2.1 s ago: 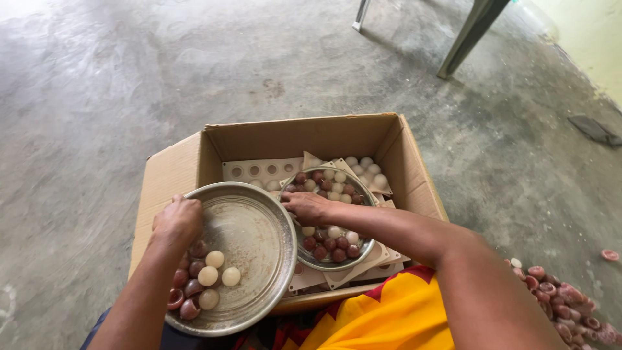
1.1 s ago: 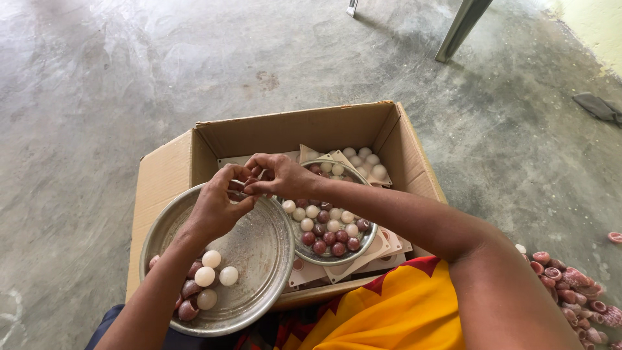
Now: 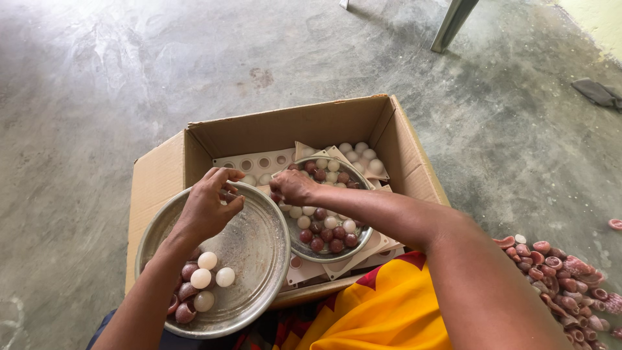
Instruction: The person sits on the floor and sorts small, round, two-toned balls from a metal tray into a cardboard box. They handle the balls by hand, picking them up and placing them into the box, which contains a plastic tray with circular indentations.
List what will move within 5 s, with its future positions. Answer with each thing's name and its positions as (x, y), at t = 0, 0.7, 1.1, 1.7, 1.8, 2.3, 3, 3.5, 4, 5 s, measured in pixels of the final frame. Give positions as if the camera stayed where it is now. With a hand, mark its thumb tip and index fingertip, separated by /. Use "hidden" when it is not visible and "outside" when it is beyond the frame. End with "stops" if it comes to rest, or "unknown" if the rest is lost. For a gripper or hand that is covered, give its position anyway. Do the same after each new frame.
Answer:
white ball: (224, 277) (224, 277) (224, 277) (224, 277) (224, 277) (229, 279) (276, 204) (291, 224) hidden hidden
white ball: (200, 278) (200, 278) (200, 278) (200, 278) (200, 278) (200, 278) (200, 278) (200, 278) (200, 278) (217, 233)
left hand: (241, 199)/(241, 177) (239, 199)/(239, 178) (242, 188)/(234, 176) (231, 260)/(228, 239) (230, 268)/(229, 245) (226, 288)/(234, 265) (243, 246)/(223, 232) (210, 284)/(212, 260) (209, 277)/(209, 260) (217, 247)/(221, 222)
right hand: (272, 192)/(276, 192) (280, 205)/(278, 202) (261, 178)/(250, 170) (288, 207)/(279, 199) (288, 224)/(275, 217) (281, 216)/(274, 211) (266, 213)/(271, 203) (288, 229)/(281, 221) (292, 239)/(278, 236) (302, 224)/(299, 217)

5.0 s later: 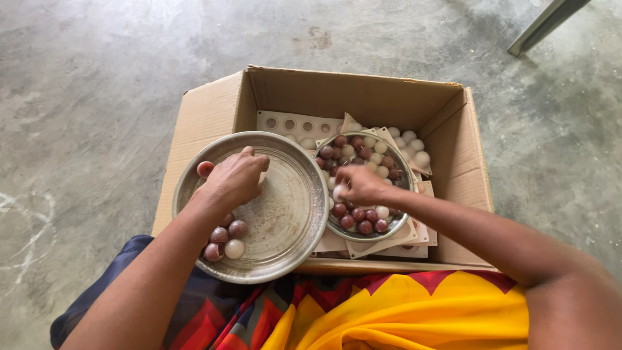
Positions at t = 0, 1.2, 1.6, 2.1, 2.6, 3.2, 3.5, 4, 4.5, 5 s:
white ball: (260, 178) (382, 133) hidden hidden hidden hidden hidden hidden hidden hidden
left hand: (256, 192)/(264, 169) (225, 174)/(225, 157) (210, 175)/(208, 163) (212, 171)/(216, 171) (249, 162)/(253, 161) (271, 194)/(265, 165) (227, 221)/(231, 191) (224, 204)/(232, 194) (306, 172)/(292, 146) (223, 227)/(233, 200)
right hand: (339, 193)/(337, 186) (385, 138)/(378, 129) (387, 160)/(387, 145) (390, 153)/(386, 141) (381, 141)/(381, 137) (358, 146)/(362, 139) (404, 173)/(407, 162) (388, 160)/(394, 147) (317, 159)/(308, 145) (372, 150)/(372, 138)

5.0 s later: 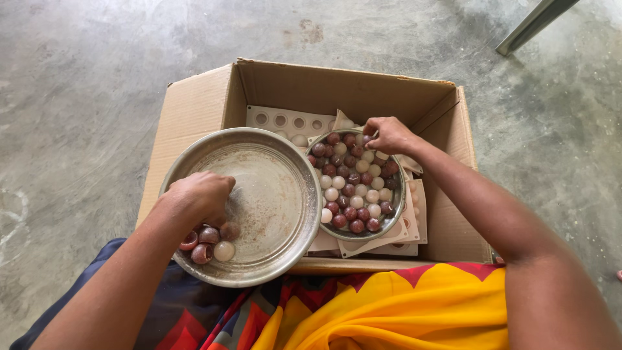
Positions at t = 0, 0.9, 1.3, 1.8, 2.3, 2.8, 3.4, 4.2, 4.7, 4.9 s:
large round metal tray: (240, 207) (240, 207) (243, 206) (247, 208) (239, 209) (240, 212) (231, 214) stops
white ball: hidden hidden hidden (183, 206) (190, 208) (204, 218) (225, 211) (259, 237) stops
maroon ball: hidden hidden hidden hidden hidden hidden (223, 217) (325, 175) stops
left hand: (214, 225)/(224, 197) (209, 223)/(218, 211) (180, 206)/(197, 192) (178, 152)/(186, 127) (169, 172)/(195, 148) (169, 199)/(184, 163) (161, 199)/(174, 170) (162, 198)/(171, 169) (153, 196)/(172, 167) (152, 196)/(173, 166)
right hand: (366, 147)/(366, 135) (355, 150)/(351, 147) (329, 132)/(322, 128) (210, 262)/(186, 212) (189, 261)/(179, 220) (192, 266)/(184, 227) (220, 220)/(225, 206) (320, 174)/(326, 167) (332, 177)/(335, 168) (330, 178)/(333, 172)

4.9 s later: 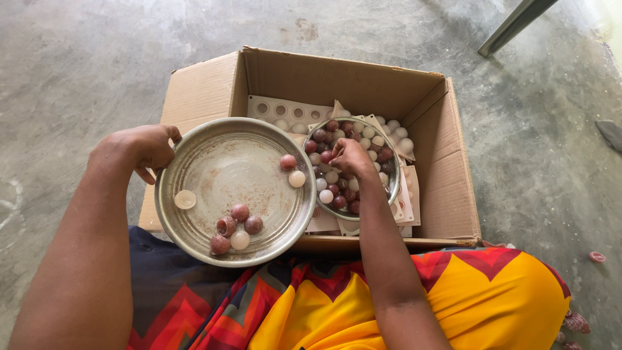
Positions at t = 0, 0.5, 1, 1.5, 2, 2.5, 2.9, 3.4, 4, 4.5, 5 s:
maroon hollow ball: (288, 162) (288, 162) (288, 162) (296, 152) (246, 113) stops
white ball: (239, 240) (239, 240) (239, 240) (239, 240) (239, 240) (239, 240) (241, 238) hidden hidden hidden (372, 151)
maroon ball: (240, 212) (240, 212) (240, 212) (240, 212) (240, 212) (240, 212) (242, 200) (244, 185) (364, 148) (359, 156) hidden
left hand: (163, 173)/(180, 146) (161, 174)/(178, 145) (163, 172)/(178, 146) (165, 163)/(183, 145) (167, 164)/(181, 144) (177, 161)/(186, 144) (176, 162)/(185, 147) (178, 160)/(185, 144) (188, 161)/(188, 145) stops
right hand: (330, 163)/(333, 157) (337, 147)/(345, 157) (343, 148)/(345, 146) (301, 148)/(300, 145) (327, 133)/(327, 130) (250, 213)/(247, 188) (247, 249)/(212, 222) (235, 203)/(223, 182) (360, 154)/(362, 146) (357, 163)/(361, 153) (368, 137)/(368, 145)

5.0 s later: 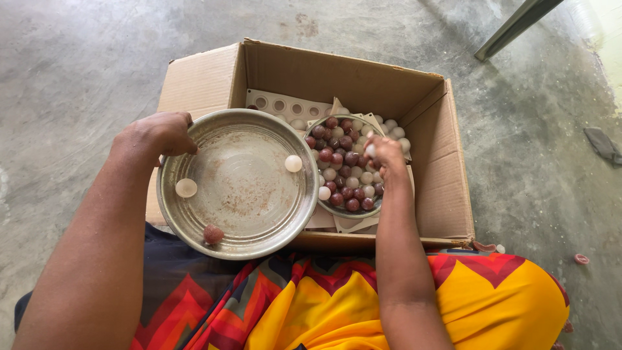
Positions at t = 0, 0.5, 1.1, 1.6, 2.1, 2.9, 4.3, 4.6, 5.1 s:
white hollow ball: (186, 188) (186, 188) (186, 188) (186, 188) (186, 188) (186, 188) (225, 182) (225, 184) (226, 188)
white ball: (294, 163) (294, 163) (294, 163) (294, 163) (294, 163) (294, 163) (312, 136) (340, 143) (334, 146)
white ball: (371, 151) (377, 127) hidden hidden hidden hidden hidden hidden hidden
left hand: (193, 153)/(189, 135) (193, 153)/(187, 136) (199, 151)/(193, 132) (199, 150)/(195, 130) (200, 150)/(195, 128) (199, 152)/(195, 130) (217, 197)/(214, 179) (230, 196)/(225, 180) (222, 175)/(230, 175)
right hand: (369, 136)/(368, 144) (383, 123)/(374, 122) (358, 151)/(359, 141) (375, 141)/(375, 130) (373, 138)/(377, 134) (372, 146)/(379, 147) (306, 142)/(304, 131) (341, 145)/(341, 134) (333, 134)/(332, 127)

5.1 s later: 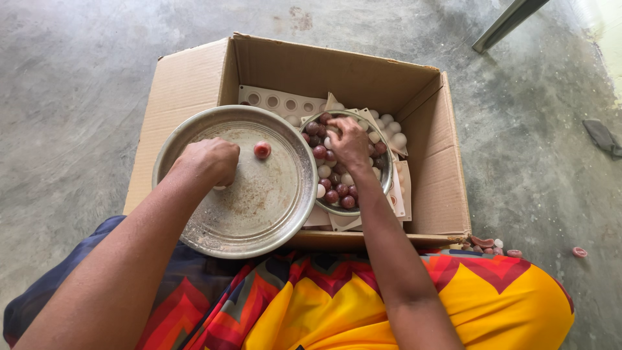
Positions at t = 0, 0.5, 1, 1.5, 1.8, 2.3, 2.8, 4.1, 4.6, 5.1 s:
large round metal tray: (235, 182) (235, 182) (235, 182) (235, 182) (235, 182) (178, 141) (157, 130) (191, 151) (174, 147) (180, 146)
white hollow ball: (220, 186) (220, 185) (255, 166) (293, 145) (332, 147) hidden hidden hidden hidden hidden
maroon ball: (261, 150) (271, 144) (326, 173) hidden hidden hidden hidden hidden hidden hidden
left hand: (215, 173)/(224, 172) (223, 181)/(227, 169) (213, 169)/(225, 169) (295, 132)/(287, 109) (260, 133)/(251, 106) (105, 107)/(100, 94) (63, 87)/(59, 85) (136, 120)/(125, 102) (104, 118)/(104, 101) (108, 121)/(109, 106)
right hand: (329, 129)/(328, 122) (270, 150)/(268, 147) (330, 177)/(325, 170) (301, 162)/(293, 131) (328, 155)/(330, 140) (361, 155)/(361, 140) (269, 106)/(270, 97) (382, 167)/(377, 163) (377, 171)/(382, 164) (393, 160)/(393, 155)

